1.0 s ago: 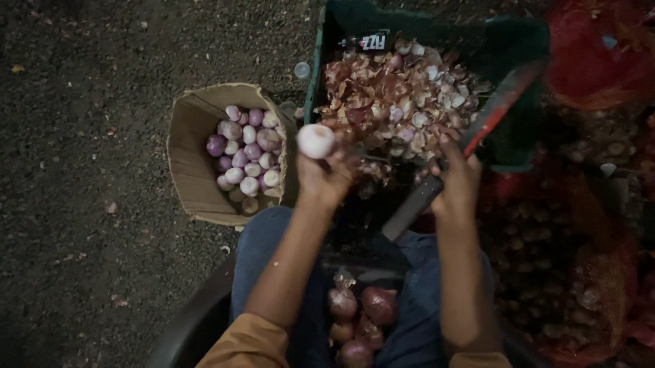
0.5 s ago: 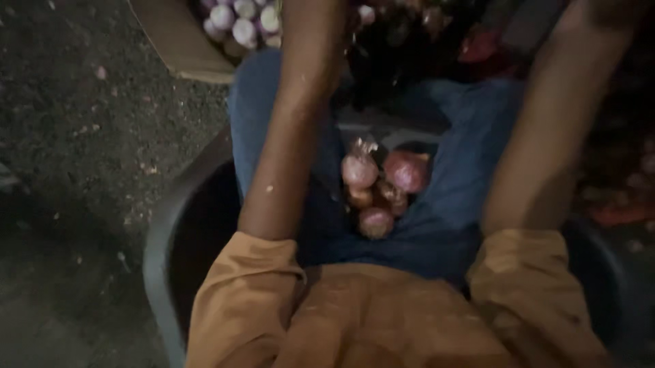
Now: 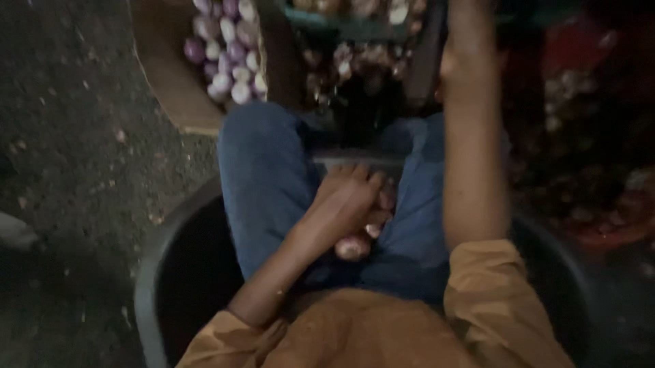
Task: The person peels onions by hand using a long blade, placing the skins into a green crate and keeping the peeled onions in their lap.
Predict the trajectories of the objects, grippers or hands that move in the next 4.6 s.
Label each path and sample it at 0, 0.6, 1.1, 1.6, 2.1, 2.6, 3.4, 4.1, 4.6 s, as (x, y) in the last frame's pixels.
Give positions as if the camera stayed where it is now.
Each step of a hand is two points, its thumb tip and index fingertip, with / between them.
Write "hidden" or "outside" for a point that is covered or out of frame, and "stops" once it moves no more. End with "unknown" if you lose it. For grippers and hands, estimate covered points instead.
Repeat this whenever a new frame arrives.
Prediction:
long blade with red edge and dark handle: (428, 43) outside outside outside (401, 7) (398, 21) outside outside (376, 10)
large reddish onion: (385, 194) outside outside outside (364, 8) (364, 30) (375, 4) (348, 2) (365, 18)
left hand: (385, 218)/(384, 180) outside outside outside outside outside outside outside outside
right hand: outside outside outside (402, 0)/outside (388, 6)/(387, 5) (382, 17)/(376, 17) outside (371, 33)/(364, 42) (367, 42)/(353, 42)

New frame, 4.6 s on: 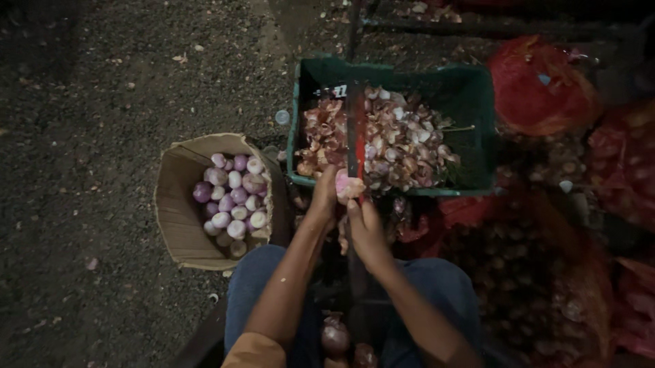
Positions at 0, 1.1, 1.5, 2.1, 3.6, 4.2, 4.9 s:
long blade with red edge and dark handle: (356, 184) (394, 177) (371, 177) (367, 170) (383, 135) (374, 143) (376, 157)
large reddish onion: (348, 186) (333, 165) (328, 168) (342, 182) (364, 176) (359, 176) (330, 173)
left hand: (337, 164)/(355, 173) (308, 146)/(336, 148) (309, 147)/(326, 145) (326, 159)/(346, 161) (348, 165)/(344, 156) (351, 170)/(342, 161) (305, 149)/(327, 152)
right hand: (351, 202)/(341, 201) (398, 166)/(384, 178) (360, 194)/(361, 192) (357, 199)/(351, 194) (382, 171)/(376, 170) (384, 176)/(390, 172) (364, 194)/(365, 191)

